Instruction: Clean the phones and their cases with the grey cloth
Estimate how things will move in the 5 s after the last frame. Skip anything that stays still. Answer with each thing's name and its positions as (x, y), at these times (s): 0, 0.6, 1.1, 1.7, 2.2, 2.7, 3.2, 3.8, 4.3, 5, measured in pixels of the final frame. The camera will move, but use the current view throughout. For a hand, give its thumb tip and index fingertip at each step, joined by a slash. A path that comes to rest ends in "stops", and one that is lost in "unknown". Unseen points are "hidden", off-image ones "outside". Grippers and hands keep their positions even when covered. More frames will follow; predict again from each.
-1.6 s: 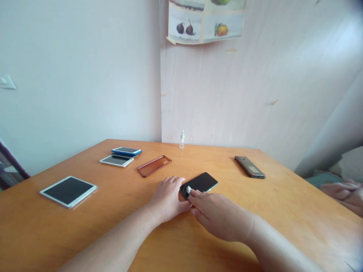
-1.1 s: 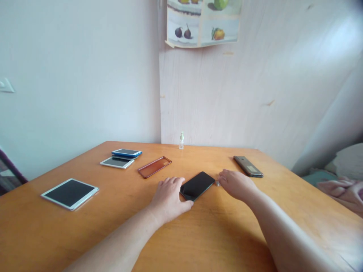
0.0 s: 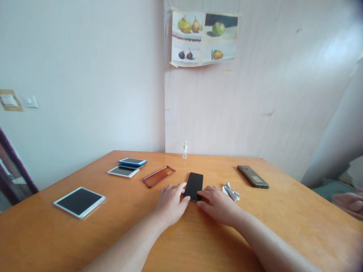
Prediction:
translucent brown phone case: (159, 176) (159, 178) (184, 201) (190, 262) (186, 256) (187, 259) (191, 253) (183, 256) (183, 259) (193, 253)
grey cloth: (231, 192) (225, 192) (220, 192) (213, 257) outside (192, 257) (207, 231) outside (183, 267) (208, 229)
left hand: (188, 198)/(188, 185) (157, 188)/(158, 186) (173, 211)/(177, 210) outside/(182, 226) outside/(176, 220) outside/(175, 220) outside/(175, 221) outside/(176, 223) outside/(175, 222) outside/(176, 224)
right hand: (200, 203)/(198, 198) (225, 189)/(226, 193) (222, 184)/(219, 186) (217, 226)/(214, 219) (198, 242)/(199, 248) (201, 228)/(198, 228) (211, 212)/(209, 213) (198, 250)/(199, 251) (194, 239)/(197, 240) (215, 213)/(216, 213)

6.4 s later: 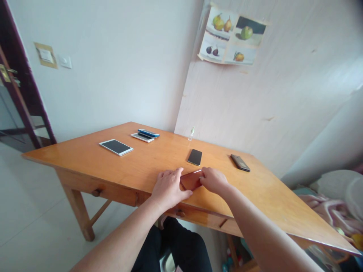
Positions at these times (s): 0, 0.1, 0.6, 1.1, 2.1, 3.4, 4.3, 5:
translucent brown phone case: (192, 180) (189, 179) (194, 178) (190, 169) (190, 176) (188, 175) (191, 175) (196, 172)
grey cloth: (201, 177) (189, 182) (211, 169) (213, 171) (182, 180) hidden (208, 171) (181, 175)
left hand: (190, 192)/(184, 170) (190, 192)/(184, 171) (188, 191)/(184, 171) (182, 171)/(179, 180) (181, 190)/(179, 168) (181, 190)/(178, 160) (185, 187)/(182, 163) (184, 186)/(182, 162)
right hand: (202, 180)/(201, 179) (195, 185)/(193, 185) (212, 168)/(212, 170) (215, 169)/(214, 170) (190, 193)/(183, 182) (184, 172)/(178, 173) (207, 173)/(205, 175) (187, 176)/(185, 176)

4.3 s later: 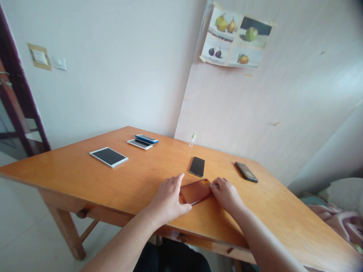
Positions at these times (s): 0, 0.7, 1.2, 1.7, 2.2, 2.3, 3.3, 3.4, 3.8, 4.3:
grey cloth: (214, 185) (183, 190) (203, 179) (202, 191) (202, 196) (193, 198) (182, 188) (189, 182) (210, 189) (218, 186)
left hand: (188, 207)/(184, 176) (186, 206)/(183, 175) (188, 206)/(184, 177) (188, 206)/(185, 179) (188, 206)/(186, 180) (187, 205)/(185, 180) (187, 206)/(185, 179) (187, 206)/(184, 179) (187, 206)/(185, 182) (187, 204)/(186, 186)
right hand: (212, 187)/(210, 189) (190, 192)/(187, 192) (205, 181)/(204, 183) (208, 193)/(205, 194) (207, 198)/(202, 199) (200, 201)/(194, 203) (188, 188)/(185, 189) (194, 183)/(192, 185) (214, 192)/(211, 193) (222, 187)/(220, 189)

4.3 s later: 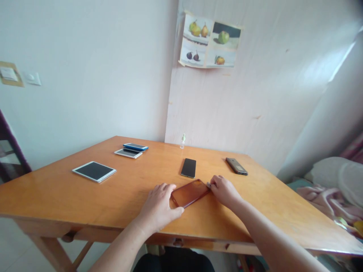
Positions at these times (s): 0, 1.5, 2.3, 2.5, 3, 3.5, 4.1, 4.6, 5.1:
black-screen phone with teal back: (188, 168) (190, 167) (198, 165) (201, 160) (186, 165) (180, 173) stops
translucent brown phone case: (190, 193) (167, 172) (175, 175) (175, 175) (175, 177) (180, 181) stops
grey cloth: (209, 185) (219, 185) stops
left hand: (179, 208)/(177, 190) (158, 176)/(159, 176) (168, 161)/(168, 163) (165, 156)/(166, 159) (165, 158)/(165, 166) (165, 164)/(168, 167) (169, 171)/(169, 168) stops
right hand: (214, 185)/(212, 187) (184, 174)/(193, 163) (201, 163)/(201, 166) (207, 159)/(202, 164) (194, 165)/(192, 166) (185, 181)/(186, 171) (185, 180)/(188, 169) (194, 178)/(194, 180) (193, 177)/(195, 179)

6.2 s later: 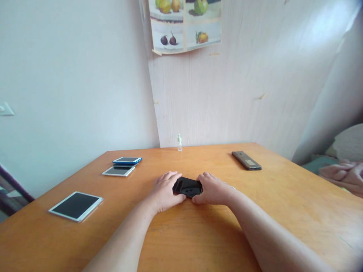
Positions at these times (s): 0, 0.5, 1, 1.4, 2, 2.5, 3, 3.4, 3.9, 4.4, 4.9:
black-screen phone with teal back: (188, 187) (187, 186) (187, 178) (187, 177) (180, 182) (179, 182) (180, 181) (184, 173) (187, 185) (196, 163) (218, 160)
translucent brown phone case: hidden hidden hidden (187, 176) (181, 180) (180, 181) (181, 180) (184, 175) (190, 170) (196, 165) (217, 162)
left hand: (182, 194)/(181, 176) (185, 198)/(185, 177) (185, 188)/(180, 170) (187, 175)/(186, 165) (175, 168)/(177, 165) (175, 169)/(177, 165) (175, 169)/(174, 160) (184, 189)/(177, 168) (179, 195)/(185, 175) (177, 179)/(173, 161) (181, 188)/(179, 178)
right hand: (195, 201)/(198, 186) (195, 197)/(192, 172) (192, 174)/(193, 174) (190, 174)/(187, 169) (189, 171)/(183, 172) (188, 172)/(185, 174) (189, 172)/(184, 172) (193, 167)/(191, 170) (193, 202)/(187, 170) (201, 176)/(206, 168) unknown

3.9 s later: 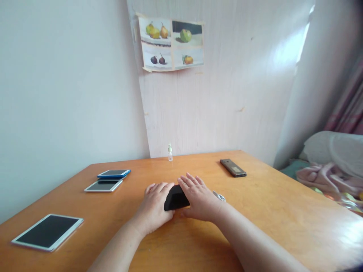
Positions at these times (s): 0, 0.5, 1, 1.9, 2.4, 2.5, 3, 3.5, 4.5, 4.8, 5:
black-screen phone with teal back: (176, 197) (185, 174) (206, 170) (229, 165) stops
translucent brown phone case: (180, 181) (185, 176) (206, 171) (228, 166) (230, 169) stops
left hand: (170, 208)/(176, 187) (167, 192)/(163, 173) (172, 200)/(170, 190) (173, 200)/(169, 191) (173, 200)/(168, 191) (173, 199)/(168, 191) (163, 195)/(159, 190) (150, 191)/(143, 190) (132, 183)/(129, 179) (129, 179)/(128, 173) (128, 180)/(129, 176)
right hand: (184, 215)/(177, 181) (191, 186)/(196, 178) unknown

